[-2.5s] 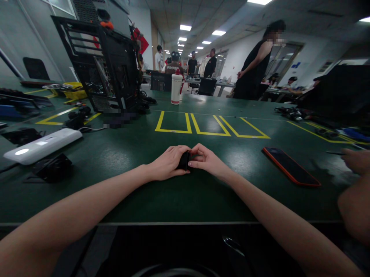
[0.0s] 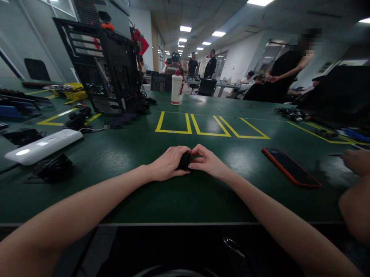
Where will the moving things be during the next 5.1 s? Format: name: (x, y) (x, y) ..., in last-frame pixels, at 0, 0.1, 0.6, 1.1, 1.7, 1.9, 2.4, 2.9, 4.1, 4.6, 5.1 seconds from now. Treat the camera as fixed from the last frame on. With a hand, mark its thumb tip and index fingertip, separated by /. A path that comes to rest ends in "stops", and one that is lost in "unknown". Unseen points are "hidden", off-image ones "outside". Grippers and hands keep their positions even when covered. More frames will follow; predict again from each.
right hand: (190, 167)/(193, 157) (190, 168)/(193, 157) (190, 161)/(191, 156) (191, 160)/(191, 155) (191, 160)/(192, 156) (190, 164)/(190, 155) (191, 161)/(193, 156) (190, 168)/(193, 157) (191, 162)/(190, 155) (192, 159)/(192, 156) (190, 167)/(192, 157)

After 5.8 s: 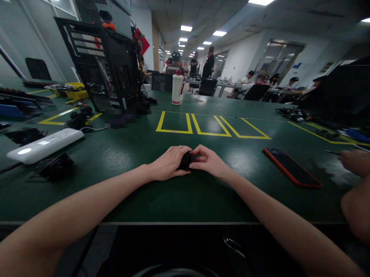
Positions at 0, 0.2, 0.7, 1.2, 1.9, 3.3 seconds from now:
left hand: (190, 174)/(194, 153) (191, 174)/(194, 153) (191, 174)/(193, 152) (190, 174)/(194, 153) (190, 173)/(193, 151) (192, 176)/(198, 162)
right hand: (191, 167)/(193, 157) (191, 165)/(192, 157) (191, 167)/(193, 156) (192, 163)/(193, 156) (190, 169)/(189, 155) (191, 170)/(190, 149)

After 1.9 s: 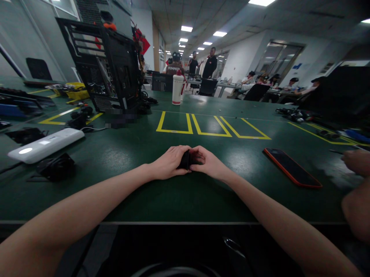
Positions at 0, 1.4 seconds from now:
left hand: (191, 173)/(193, 151) (192, 176)/(198, 162)

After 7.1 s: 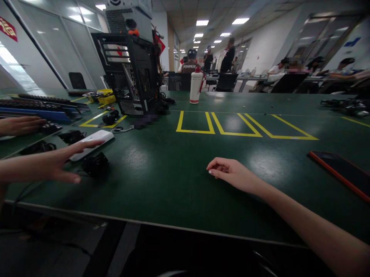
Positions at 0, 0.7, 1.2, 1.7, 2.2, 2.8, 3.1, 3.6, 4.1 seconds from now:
small black cooling fan: (96, 165) (181, 154) (208, 151) (209, 153) (208, 152) (210, 154) stops
left hand: (84, 172)/(98, 141) (190, 166)/(191, 152) (211, 164)/(209, 135) (214, 165)/(211, 143) (215, 164)/(214, 144) (216, 166)/(218, 144) (216, 167)/(219, 145) stops
right hand: (210, 172)/(208, 172) (205, 167)/(201, 156) (218, 151)/(213, 150) (215, 155)/(214, 150) (216, 161)/(216, 149) (218, 159)/(217, 148) (219, 162)/(218, 151) (219, 162)/(220, 152) (220, 159)/(220, 150)

